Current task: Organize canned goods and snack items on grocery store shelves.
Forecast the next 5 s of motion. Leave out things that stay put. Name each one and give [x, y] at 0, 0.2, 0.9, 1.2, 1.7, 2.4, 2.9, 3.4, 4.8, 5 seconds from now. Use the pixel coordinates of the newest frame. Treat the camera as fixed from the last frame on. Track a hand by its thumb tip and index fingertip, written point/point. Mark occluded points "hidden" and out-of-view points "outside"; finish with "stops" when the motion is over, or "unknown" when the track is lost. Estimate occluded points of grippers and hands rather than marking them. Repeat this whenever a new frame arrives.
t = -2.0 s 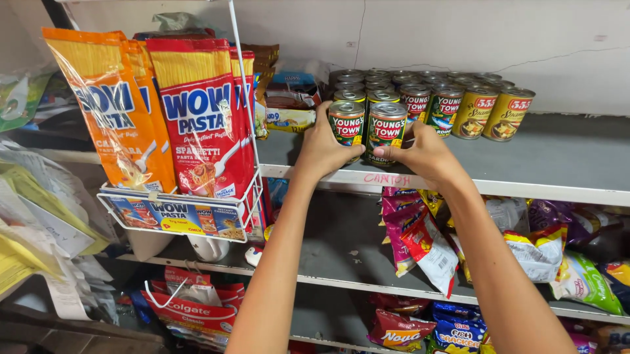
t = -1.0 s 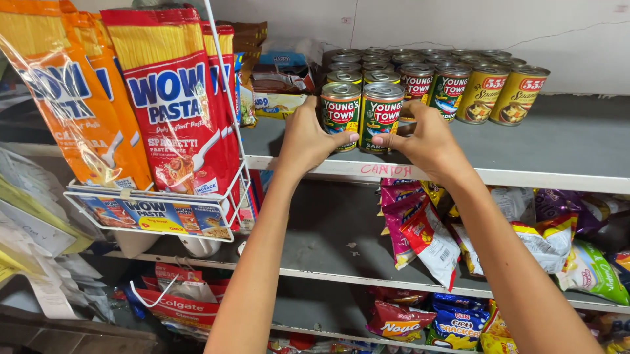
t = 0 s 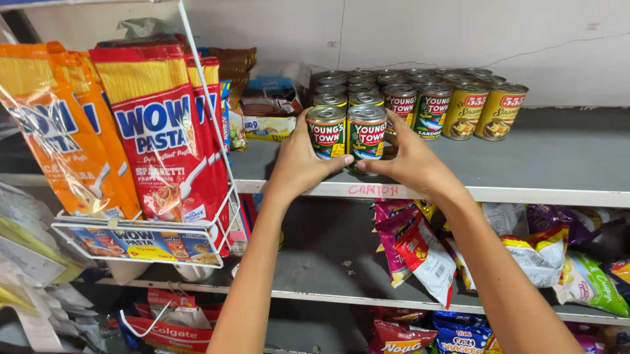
left hand: [351, 159]/[318, 106] [354, 156]/[309, 99] [398, 211]/[397, 163] [485, 258]/[497, 203] outside unknown
right hand: [360, 167]/[383, 106] [359, 169]/[385, 109] [403, 202]/[409, 158] [480, 252]/[478, 195] outside unknown

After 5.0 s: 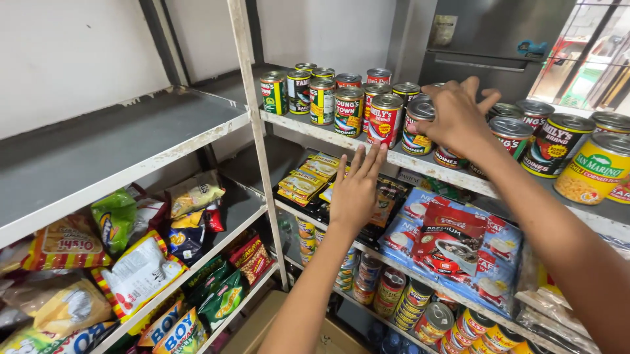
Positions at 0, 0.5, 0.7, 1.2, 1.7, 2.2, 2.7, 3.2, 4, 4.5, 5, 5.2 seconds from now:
green Young's Town sardine can: [418, 127] [381, 143] [347, 167] [278, 240] [253, 262] [250, 271] [211, 299] [180, 325] outside outside hidden hidden
green Young's Town sardine can: [348, 110] [348, 110] [348, 110] [348, 110] [353, 109] [335, 80] [283, 193] [257, 264] [191, 335] outside outside hidden
left hand: [368, 187]/[382, 144] [387, 194]/[368, 144] [364, 193]/[353, 167] [300, 259]/[294, 241] [275, 275]/[273, 258] [276, 287]/[269, 269] [237, 313]/[234, 290] [203, 333]/[200, 311] outside outside unknown
right hand: [412, 128]/[425, 88] [381, 140]/[383, 96] [346, 165]/[334, 111] [342, 96]/[345, 85] [341, 109]/[368, 94] [330, 90]/[350, 55] [290, 153]/[266, 176] [255, 225]/[226, 254] [189, 309]/[163, 326] outside unknown

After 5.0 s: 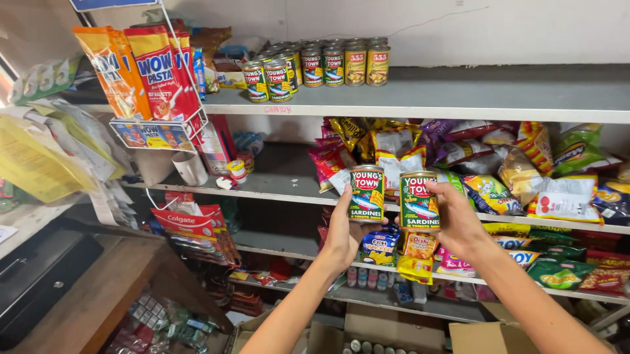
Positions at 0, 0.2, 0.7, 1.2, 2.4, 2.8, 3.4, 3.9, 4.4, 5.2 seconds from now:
green Young's Town sardine can: [366, 194] [349, 196] [347, 188] [350, 181] [307, 91] [313, 68] [300, 67] [294, 70] [301, 72] [297, 75]
green Young's Town sardine can: [419, 201] [400, 202] [401, 192] [407, 187] [356, 84] [356, 76] [343, 78] [331, 78] [333, 76] [316, 70]
left hand: [346, 188]/[374, 194] [332, 190]/[360, 196] [334, 183]/[357, 190] [337, 178]/[356, 182] [322, 99]/[322, 98] [332, 86]/[309, 73] [324, 81]/[296, 58] [311, 88]/[304, 55] [309, 86]/[306, 60] [299, 68]/[303, 54]
right hand: [431, 182]/[407, 190] [408, 181]/[387, 187] [409, 171]/[387, 178] [415, 168]/[394, 174] [352, 72]/[362, 66] [351, 71]/[370, 57] [340, 85]/[356, 62] [330, 92]/[341, 75] [334, 89]/[346, 67] [318, 83]/[331, 59]

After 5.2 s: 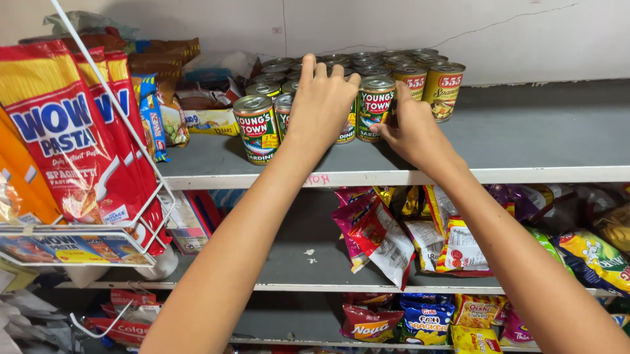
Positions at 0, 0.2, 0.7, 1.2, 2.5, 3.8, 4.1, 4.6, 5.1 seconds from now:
green Young's Town sardine can: [346, 120] [347, 119] [333, 114] [333, 114] [333, 114] hidden hidden hidden hidden
green Young's Town sardine can: [375, 108] [376, 108] [374, 100] [375, 102] [368, 123] hidden hidden hidden hidden
left hand: [337, 102]/[345, 80] [338, 107]/[346, 82] [378, 130]/[372, 117] [390, 146]/[372, 124] [462, 285]/[478, 237] unknown
right hand: [372, 126]/[393, 89] [372, 127]/[396, 87] [388, 124]/[398, 81] [382, 123]/[397, 84] [488, 265]/[500, 214] unknown

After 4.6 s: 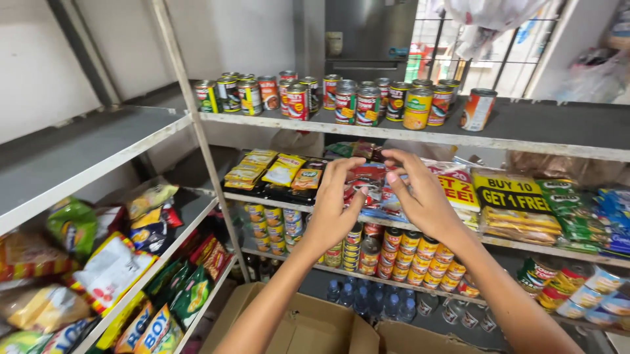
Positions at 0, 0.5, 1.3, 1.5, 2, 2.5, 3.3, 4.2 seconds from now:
black Family's sardine can with white sticker: [450, 92] [450, 92] [450, 92] [448, 85] [472, 46] [402, 75] [375, 108] [347, 163]
black Family's sardine can: [398, 101] [398, 101] [398, 101] [398, 101] [398, 101] [398, 101] [400, 90] [369, 140]
left hand: [363, 190]/[362, 159] [396, 155]/[396, 130] [397, 104]/[404, 79] [405, 101]/[414, 78] [426, 85]/[426, 60] [399, 88]/[392, 87] [373, 123]/[370, 124] [327, 161]/[335, 159]
right hand: [388, 175]/[386, 152] [432, 139]/[429, 124] [455, 97]/[449, 73] [448, 99]/[440, 82] [467, 68]/[465, 42] [405, 83]/[394, 56] [394, 92]/[403, 59] [386, 129]/[350, 123]

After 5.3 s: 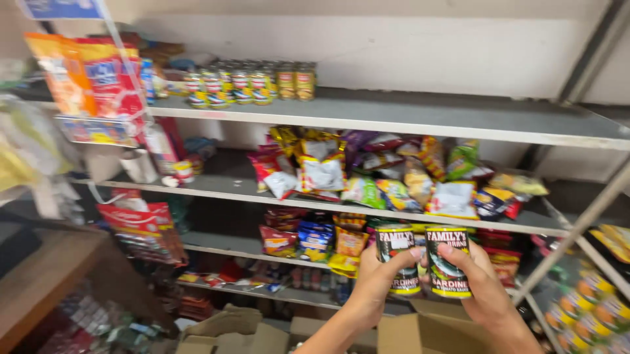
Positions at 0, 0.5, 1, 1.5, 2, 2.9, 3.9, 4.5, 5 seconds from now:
black Family's sardine can with white sticker: [398, 259] [272, 263] [212, 249] [234, 197] [245, 161] [221, 93] [243, 77] stops
black Family's sardine can: [449, 261] [301, 261] [245, 245] [262, 193] [273, 157] [274, 80] [258, 75] [265, 78] [297, 78]
left hand: [417, 252]/[415, 248] [282, 254]/[287, 244] [220, 239]/[226, 232] [232, 191]/[239, 187] [249, 153]/[246, 149] [229, 95]/[224, 83] [251, 86]/[238, 59] stops
right hand: [445, 245]/[431, 242] [303, 249]/[305, 237] [250, 243]/[251, 229] [260, 193]/[260, 186] [270, 155]/[269, 152] [271, 83]/[287, 73] [271, 81]/[287, 62] [269, 94]/[288, 76] [305, 98]/[323, 92]

